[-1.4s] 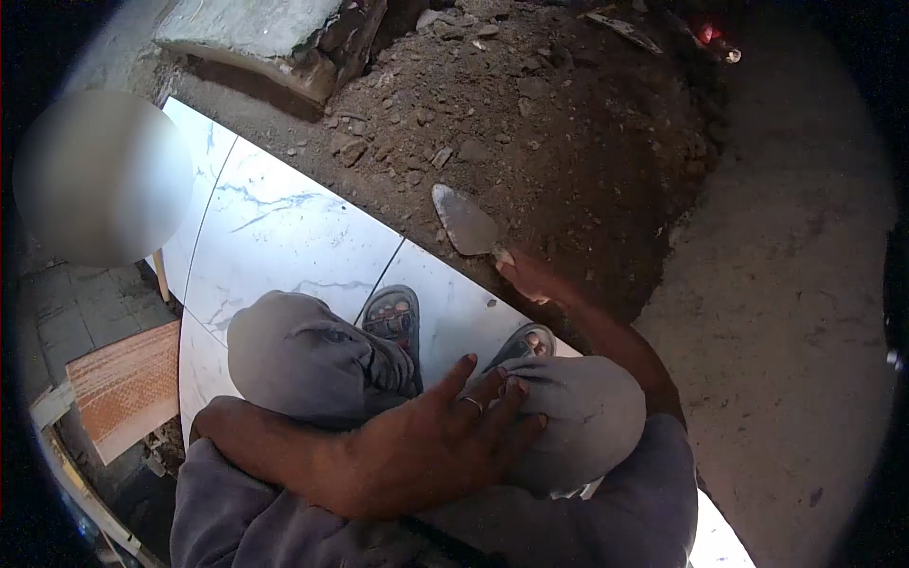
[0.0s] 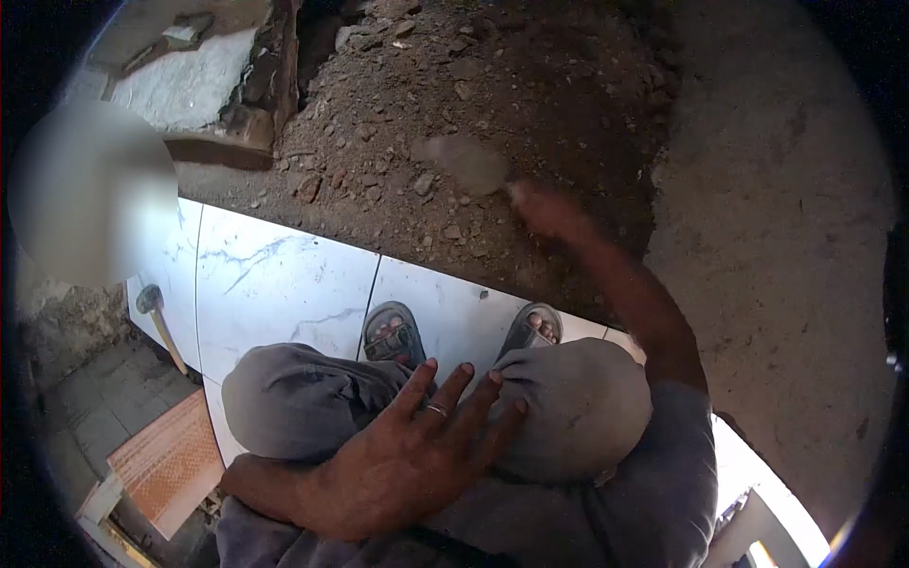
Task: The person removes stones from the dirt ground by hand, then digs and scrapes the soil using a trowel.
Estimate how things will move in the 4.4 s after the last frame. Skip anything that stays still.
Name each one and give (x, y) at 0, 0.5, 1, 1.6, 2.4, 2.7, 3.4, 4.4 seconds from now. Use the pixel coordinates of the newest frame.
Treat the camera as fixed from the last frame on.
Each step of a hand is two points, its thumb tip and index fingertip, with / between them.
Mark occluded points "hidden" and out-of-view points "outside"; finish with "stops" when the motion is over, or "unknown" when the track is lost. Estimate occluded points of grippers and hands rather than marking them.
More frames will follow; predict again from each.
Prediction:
pointed metal trowel: (470, 163) (566, 153) (603, 226) (627, 256) (633, 172) (610, 236) (543, 238) (548, 255)
left hand: (472, 458)/(511, 407) (469, 470)/(511, 419) (471, 458)/(517, 411) (472, 455)/(520, 402) (466, 463)/(510, 408) (457, 499)/(492, 444) (463, 480)/(508, 437) (473, 467)/(504, 431)
right hand: (519, 201)/(524, 187) (576, 201)/(585, 192) (586, 254)/(578, 252) (612, 301)/(608, 300) (626, 205)/(635, 202) (584, 275)/(588, 266) (556, 298)/(559, 293) (573, 317)/(577, 302)

